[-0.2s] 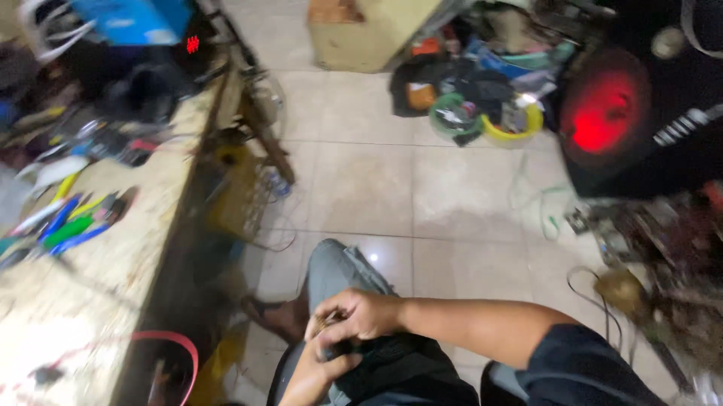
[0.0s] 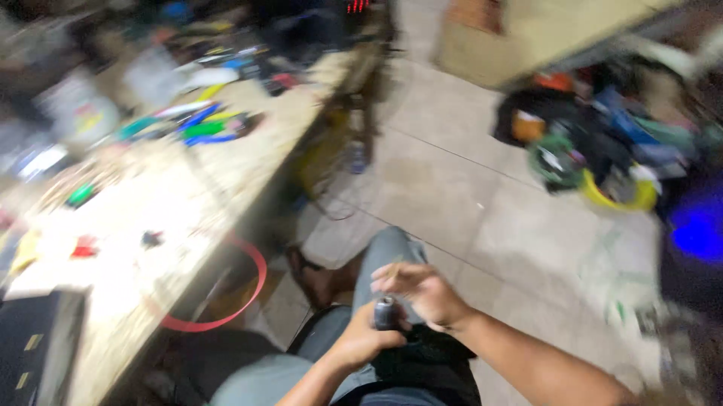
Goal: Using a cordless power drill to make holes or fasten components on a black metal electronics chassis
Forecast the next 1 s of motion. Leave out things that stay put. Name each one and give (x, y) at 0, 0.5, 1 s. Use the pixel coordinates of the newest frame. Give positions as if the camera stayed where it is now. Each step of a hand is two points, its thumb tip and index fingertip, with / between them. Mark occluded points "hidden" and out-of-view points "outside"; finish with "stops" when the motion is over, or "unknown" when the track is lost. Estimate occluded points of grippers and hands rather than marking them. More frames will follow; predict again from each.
teal and black cordless drill: (390, 333) (317, 359) (237, 366)
gold step drill bit: (392, 274) (208, 224) (140, 216)
left hand: (400, 340)/(403, 322) (324, 355)/(315, 335) (216, 340)/(209, 321)
right hand: (384, 282)/(377, 282) (210, 235)/(232, 223) (289, 351)/(242, 308)

